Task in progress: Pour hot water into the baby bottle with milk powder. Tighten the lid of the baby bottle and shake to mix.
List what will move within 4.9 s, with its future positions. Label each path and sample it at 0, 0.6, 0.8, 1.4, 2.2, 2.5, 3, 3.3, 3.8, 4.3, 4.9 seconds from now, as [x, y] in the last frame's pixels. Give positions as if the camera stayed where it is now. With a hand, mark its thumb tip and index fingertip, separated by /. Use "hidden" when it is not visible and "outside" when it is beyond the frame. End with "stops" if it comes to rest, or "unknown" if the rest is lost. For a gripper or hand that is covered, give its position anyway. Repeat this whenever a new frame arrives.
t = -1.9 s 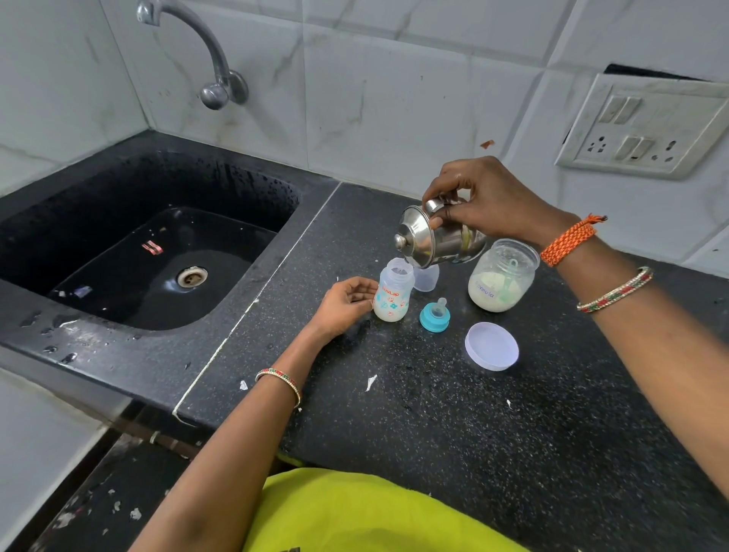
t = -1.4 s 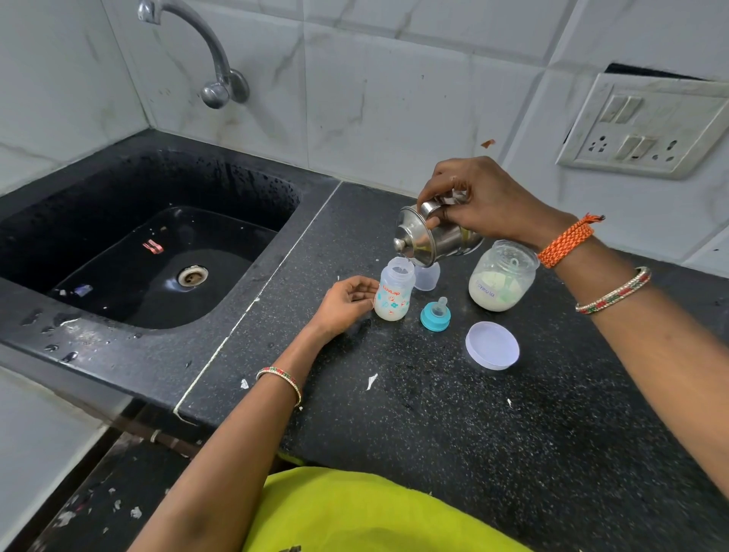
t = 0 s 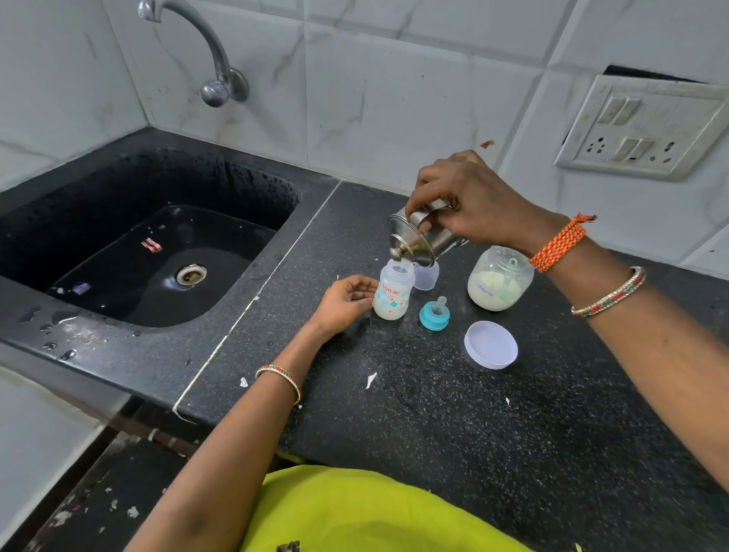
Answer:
small steel kettle: [427, 234] [424, 234] [423, 234] [424, 235] [418, 231] [428, 237] [446, 241] [454, 207] [438, 185] [427, 199] [430, 197]
left hand: [372, 302]/[380, 287] [373, 302]/[379, 288] [373, 302]/[379, 287] [372, 302]/[378, 288] [373, 302]/[379, 288] [372, 302]/[379, 288] [375, 280]/[381, 264] [421, 220]/[423, 204] [427, 192]/[422, 180] [414, 208]/[406, 192] [405, 217]/[407, 201]
right hand: [430, 212]/[406, 212] [426, 212]/[402, 213] [422, 212]/[400, 213] [406, 211]/[387, 210] [399, 202]/[380, 206] [413, 209]/[399, 209] [456, 216]/[452, 205] [487, 182]/[488, 172] [460, 177]/[464, 169] [448, 199]/[452, 186] [449, 205]/[443, 199]

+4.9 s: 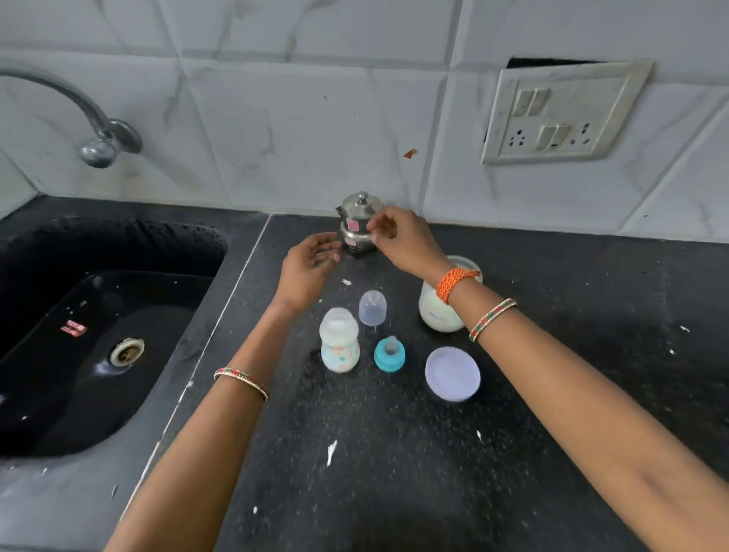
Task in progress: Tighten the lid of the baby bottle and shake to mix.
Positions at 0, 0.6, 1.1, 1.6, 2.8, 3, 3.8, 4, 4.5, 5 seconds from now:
teal bottle ring with nipple: [390, 354] [389, 350] [337, 311] [332, 319] stops
left hand: [335, 257]/[334, 237] [347, 365]/[330, 332] stops
right hand: [377, 236]/[370, 230] [385, 365]/[383, 332] [350, 323]/[319, 312] [337, 334]/[321, 314] [338, 334]/[323, 312] [351, 331]/[324, 321] [336, 333]/[326, 305] [325, 336]/[326, 301] [345, 332]/[322, 318] [328, 336]/[326, 295]

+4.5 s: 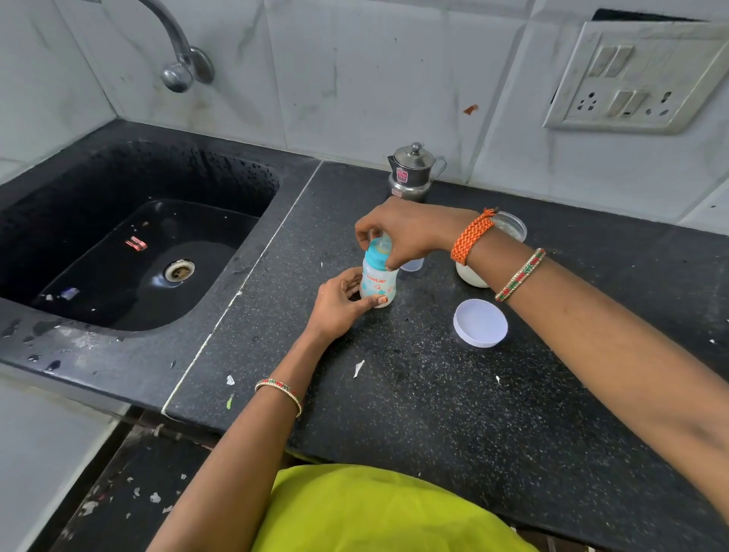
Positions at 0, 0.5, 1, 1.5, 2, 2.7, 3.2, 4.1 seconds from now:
patterned baby bottle: [378, 282] [379, 282] [378, 281] [379, 282] [380, 277] [418, 217] [385, 255] [368, 252]
teal bottle ring with nipple: [379, 249] [381, 250] [380, 250] [382, 251] [382, 244] [440, 139] [396, 220] [382, 211]
clear bottle cap: [412, 264] [412, 264] [412, 264] hidden hidden hidden hidden [421, 166]
left hand: [381, 300]/[371, 273] [379, 301]/[369, 272] [379, 299]/[368, 272] [380, 299]/[369, 271] [387, 292]/[378, 268] [424, 209]/[461, 225] [412, 266]/[390, 247] [379, 228]/[372, 230]
right hand: [387, 263]/[367, 247] [372, 262]/[373, 227] [382, 267]/[354, 233] [387, 267]/[360, 234] [372, 261]/[389, 232] [401, 163]/[400, 172] [364, 219]/[375, 241] [430, 153]/[442, 151]

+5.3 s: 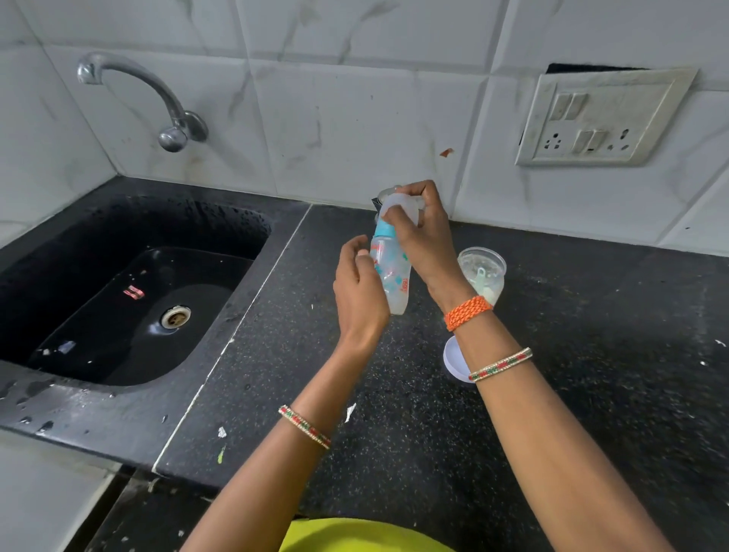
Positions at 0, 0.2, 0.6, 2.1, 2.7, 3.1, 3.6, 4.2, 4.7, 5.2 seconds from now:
patterned baby bottle: [391, 273] [389, 274] [427, 260] [503, 190] [463, 217] [520, 198] [426, 262] [537, 180] [482, 224] [440, 260]
teal bottle ring with nipple: [387, 228] [392, 234] [439, 225] [566, 179] [511, 174] [586, 192] [462, 224] [595, 206] [541, 191] [475, 210]
clear bottle cap: [400, 209] [394, 214] [446, 208] [590, 176] [534, 151] [618, 190] [477, 207] [614, 215] [571, 179] [492, 190]
left hand: [362, 250]/[373, 240] [357, 255]/[361, 233] [404, 242]/[396, 214] [371, 242]/[392, 240] [389, 227]/[413, 228] [395, 238]/[417, 245] [419, 256]/[413, 248] [364, 231]/[380, 227] [377, 225]/[394, 222] [386, 230]/[403, 229]
right hand: [385, 209]/[398, 197] [368, 239]/[391, 193] [411, 232]/[456, 186] [536, 169]/[584, 170] [510, 171]/[566, 140] [552, 182]/[599, 178] [448, 236]/[480, 190] [555, 178]/[587, 193] [522, 180]/[563, 165] [456, 215]/[491, 177]

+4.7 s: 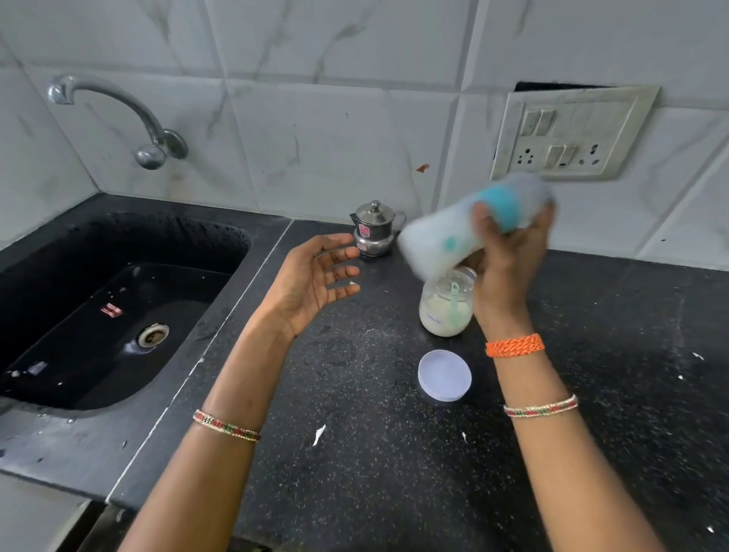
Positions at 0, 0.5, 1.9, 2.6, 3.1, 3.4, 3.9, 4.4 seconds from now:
patterned baby bottle: [442, 240] [400, 277] [428, 231] [457, 201] [355, 288] [359, 310] [443, 221] [408, 262]
teal bottle ring with nipple: [498, 207] [433, 227] [482, 214] [519, 200] [361, 234] [388, 264] [483, 232] [463, 221]
clear bottle cap: [525, 196] [449, 206] [503, 209] [544, 200] [365, 209] [400, 242] [439, 225] [486, 206]
left hand: [339, 242]/[357, 239] [349, 247]/[365, 246] [315, 235]/[345, 225] [309, 243]/[341, 234] [336, 252]/[374, 253] [361, 263]/[380, 266] [316, 238]/[341, 236] [339, 251]/[367, 258]
right hand: [475, 196]/[520, 181] [412, 231]/[449, 194] [430, 229]/[426, 208] [432, 215]/[442, 194] [354, 287]/[406, 196] [360, 291]/[415, 187] [493, 211]/[479, 208] [458, 218]/[488, 184]

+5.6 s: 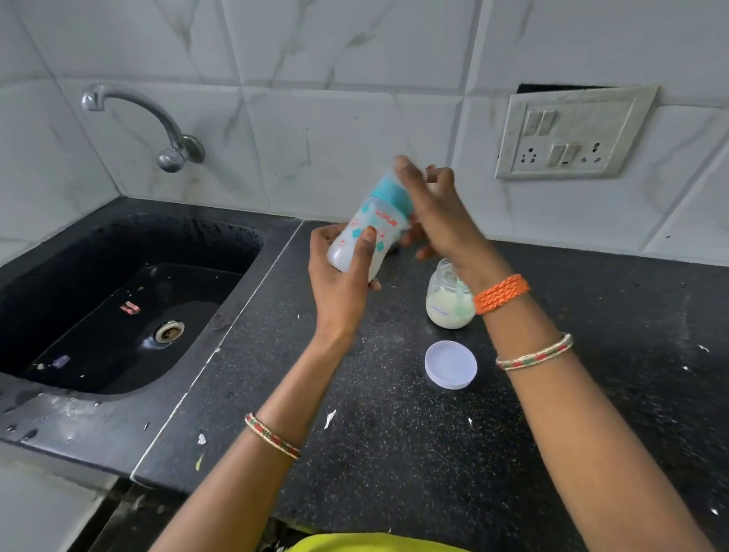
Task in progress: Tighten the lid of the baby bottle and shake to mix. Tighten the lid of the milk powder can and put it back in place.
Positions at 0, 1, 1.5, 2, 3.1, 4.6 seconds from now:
patterned baby bottle: [364, 239] [396, 263] [355, 315] [347, 315] stops
teal bottle ring with nipple: [394, 196] [425, 215] [359, 284] [345, 293] stops
clear bottle cap: [404, 178] [439, 187] [361, 266] [344, 278] stops
round lavender jar lid: [450, 364] [450, 364] [450, 364] [450, 364] [461, 253] [459, 255]
left hand: [370, 228]/[353, 234] [321, 245]/[341, 241] [340, 329]/[343, 305] [339, 332]/[351, 325] [469, 308]/[439, 271] [467, 310]/[438, 274]
right hand: [393, 161]/[412, 173] [384, 262]/[387, 226] [340, 315]/[352, 289] [413, 340]/[414, 320] [472, 291]/[438, 251] [433, 268]/[449, 235]

